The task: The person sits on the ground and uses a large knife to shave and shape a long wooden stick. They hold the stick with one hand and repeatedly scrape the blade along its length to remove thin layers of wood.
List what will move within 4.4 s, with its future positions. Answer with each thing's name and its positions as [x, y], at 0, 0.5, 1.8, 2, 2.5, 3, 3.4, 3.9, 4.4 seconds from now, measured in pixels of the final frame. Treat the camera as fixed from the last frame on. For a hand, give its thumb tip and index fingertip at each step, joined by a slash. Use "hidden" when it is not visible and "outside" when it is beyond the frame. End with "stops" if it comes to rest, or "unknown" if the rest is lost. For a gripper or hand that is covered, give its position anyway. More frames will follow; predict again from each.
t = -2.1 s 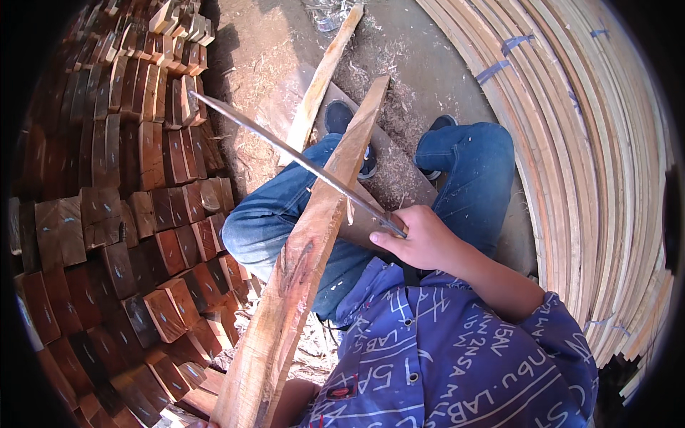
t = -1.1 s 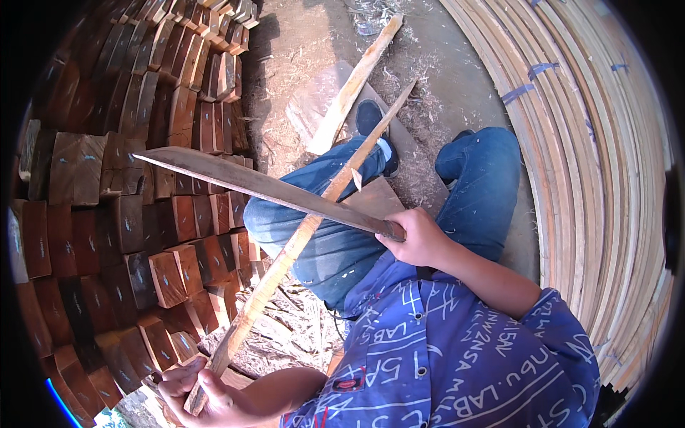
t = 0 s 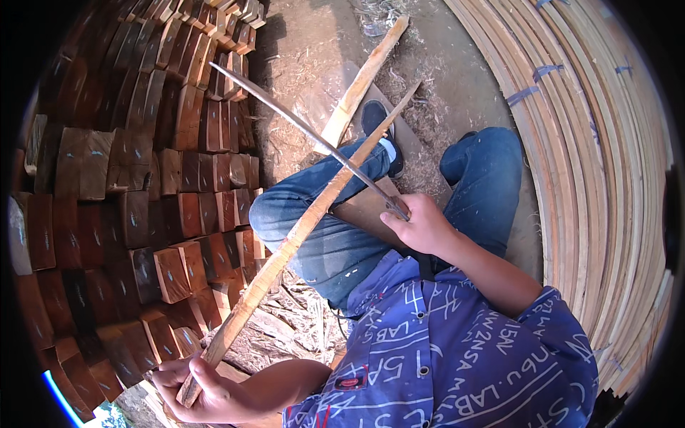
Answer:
large steel machete: [319, 139] [392, 127] [300, 177] [275, 217] [296, 205] [340, 179] [336, 172] [344, 171] [340, 168]
long tapered wooden plank: [298, 235] [321, 246] [324, 240] [327, 246] [332, 247] [332, 256] [332, 248] [332, 246] [327, 242]
left hand: [180, 353]/[188, 377] [233, 390]/[221, 392] [248, 395]/[234, 395] [247, 397]/[233, 395] [253, 401]/[237, 398] [260, 403]/[243, 401] [254, 402]/[239, 399] [255, 400]/[238, 395] [248, 395]/[232, 391]
right hand: [385, 217]/[392, 217] [417, 193]/[426, 199] [392, 230]/[403, 229] [399, 238]/[407, 234] [405, 237]/[410, 230] [429, 229]/[438, 227] [425, 226]/[432, 224] [428, 221]/[438, 222] [421, 221]/[430, 219]

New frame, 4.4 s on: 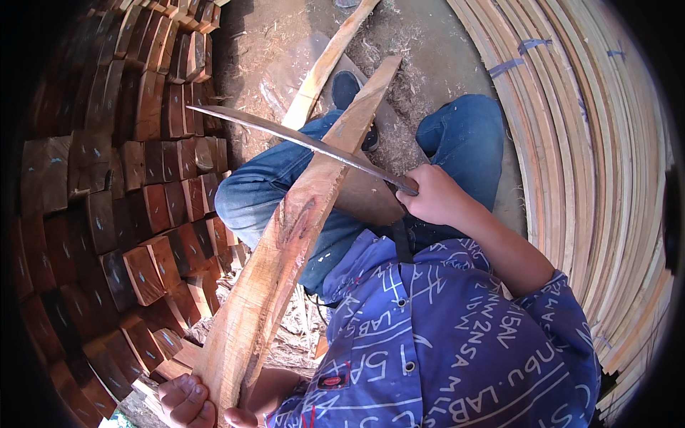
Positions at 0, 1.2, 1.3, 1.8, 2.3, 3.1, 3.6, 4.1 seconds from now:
large steel machete: [308, 142] [368, 113] [291, 146] [246, 165] [288, 128] [256, 141] [260, 157] [245, 158]
long tapered wooden plank: [293, 229] [289, 228] [272, 229] [266, 222] [267, 223] [273, 204] [272, 241] [259, 274]
left hand: [224, 407]/[210, 402] [207, 404]/[198, 399] [186, 400]/[178, 392] [170, 386]/[171, 384] [168, 392]/[170, 389] [154, 401]/[152, 393] [215, 382]/[198, 380] [262, 363]/[209, 369]
right hand: [400, 197]/[409, 195] [409, 177]/[418, 178] [387, 196]/[397, 193] [359, 216]/[363, 208] [375, 193]/[381, 191] [366, 180]/[373, 178] [368, 181]/[370, 171] [345, 239]/[368, 228]

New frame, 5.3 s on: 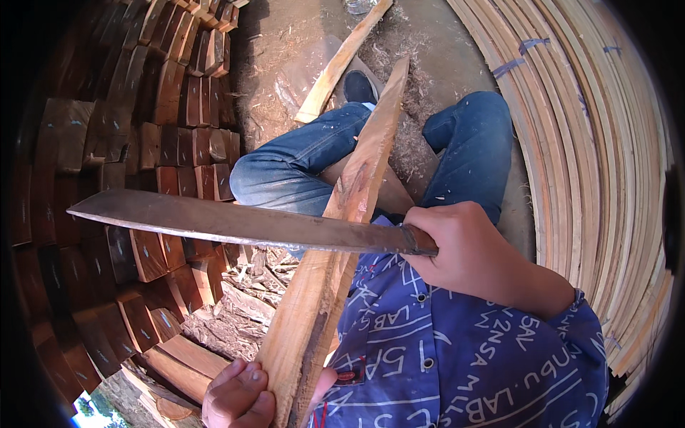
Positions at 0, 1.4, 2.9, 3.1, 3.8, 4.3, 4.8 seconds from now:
large steel machete: [253, 226] [286, 123] [245, 147] [259, 140] [240, 183] [324, 104] [271, 129]
long tapered wooden plank: [347, 216] [303, 196] [303, 199] [298, 200] [306, 220] [303, 206] [304, 200]
left hand: [317, 373]/[285, 378] [195, 350]/[167, 353] [174, 354]/[162, 356] [183, 349]/[158, 351] [218, 347]/[183, 354] [202, 354]/[167, 357] [191, 351]/[165, 357]
right hand: [413, 259]/[420, 243] [402, 169]/[410, 162] [369, 183]/[375, 173] [378, 170]/[379, 157] [365, 208]/[370, 197] [399, 163]/[408, 164] [377, 169]/[379, 163]

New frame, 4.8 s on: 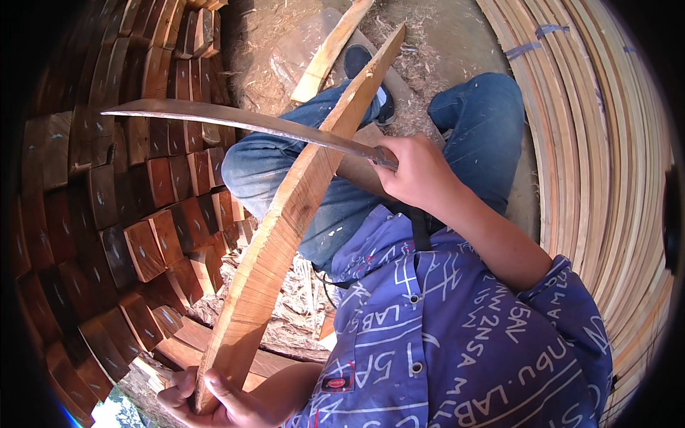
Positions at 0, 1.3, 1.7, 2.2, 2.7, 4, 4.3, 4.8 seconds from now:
large steel machete: [257, 122] [226, 195] [217, 221] [224, 166] [210, 198] [213, 168] [210, 180] [271, 109]
long tapered wooden plank: [295, 201] [297, 219] [306, 201] [303, 197] [305, 202] [293, 196] [299, 216] [296, 204]
left hand: [193, 366]/[171, 370] [208, 374]/[167, 383] [209, 381]/[168, 386] [192, 386]/[160, 388] [209, 383]/[187, 387] [193, 382]/[164, 379] [206, 388]/[177, 381] [191, 379]/[179, 383]
right hand: [375, 162]/[378, 154] [375, 217]/[378, 202] [370, 226]/[378, 209] [376, 208]/[384, 197] [354, 225]/[360, 208] [362, 205]/[366, 187] [362, 226]/[364, 205] [383, 186]/[391, 181]

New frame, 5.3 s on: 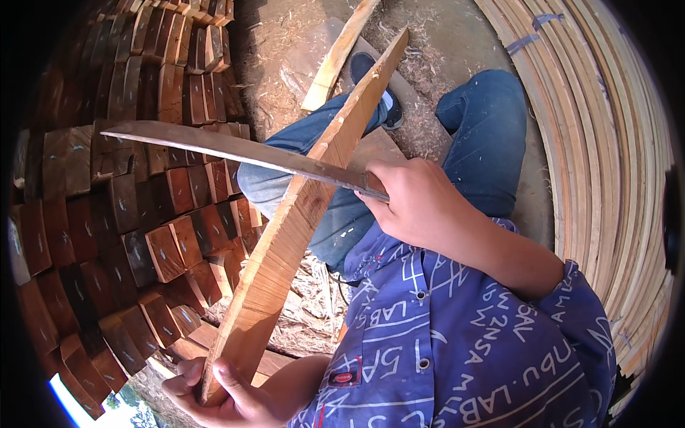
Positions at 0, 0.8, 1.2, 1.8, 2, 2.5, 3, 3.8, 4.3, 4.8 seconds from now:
large steel machete: [250, 152] [278, 108] [277, 112] [231, 185] [241, 169] [237, 176] [356, 73] [232, 201] [268, 146] [336, 77]
long tapered wooden plank: [304, 203] [300, 193] [296, 187] [295, 205] [293, 196] [282, 202] [293, 202] [298, 223] [301, 209] [299, 207]
left hand: [200, 360]/[192, 367] [191, 352]/[158, 357] [180, 348]/[171, 353] [180, 350]/[175, 355] [180, 336]/[175, 341] [181, 341]/[178, 348] [174, 347]/[170, 355] [195, 357]/[183, 356] [203, 358]/[192, 355] [189, 358]/[181, 355]
right hand: [372, 201]/[378, 187] [392, 152]/[403, 147] [380, 165]/[390, 160] [357, 180]/[361, 167] [366, 174]/[370, 161] [353, 188]/[353, 171] [399, 137]/[409, 137] [350, 205]/[355, 191] [384, 183]/[393, 175] [417, 137]/[429, 138]

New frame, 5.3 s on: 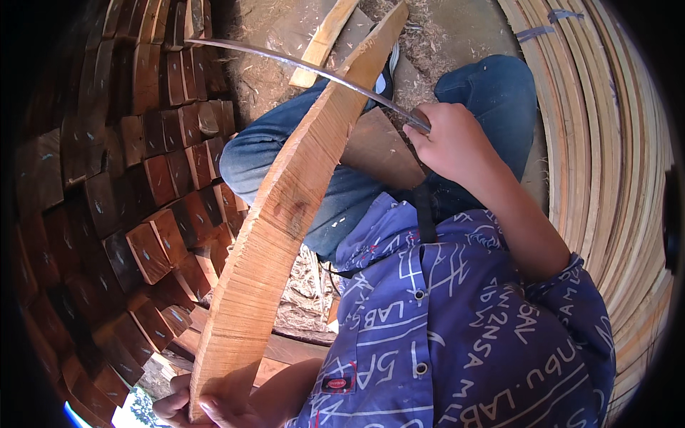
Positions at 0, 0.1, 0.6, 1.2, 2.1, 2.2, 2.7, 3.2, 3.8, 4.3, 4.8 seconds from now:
large steel machete: [319, 71] [281, 104] [354, 52] [265, 90] [265, 137] [383, 58] [365, 46] [348, 40] [337, 38] [342, 32] [341, 31]
long tapered wooden plank: [287, 203] [294, 198] [288, 202] [267, 192] [287, 205] [304, 196] [301, 192] [287, 187] [274, 183] [275, 179] [283, 178]
left hand: [184, 387]/[176, 378] [187, 387]/[180, 379] [186, 393]/[178, 380] [161, 363]/[158, 355] [193, 375]/[183, 371] [185, 370]/[175, 364] [184, 372]/[172, 367] [174, 370]/[163, 362] [163, 364]/[153, 354] [158, 361]/[148, 349] [155, 363]/[144, 348]
right hand: [414, 133]/[419, 129] [400, 150]/[405, 143] [420, 114]/[427, 111] [376, 125]/[382, 120] [400, 149]/[400, 138] [437, 116]/[444, 114] [427, 105]/[435, 106] [424, 97]/[430, 95] [417, 81]/[420, 79] [424, 73]/[427, 70] [423, 69]/[427, 66]

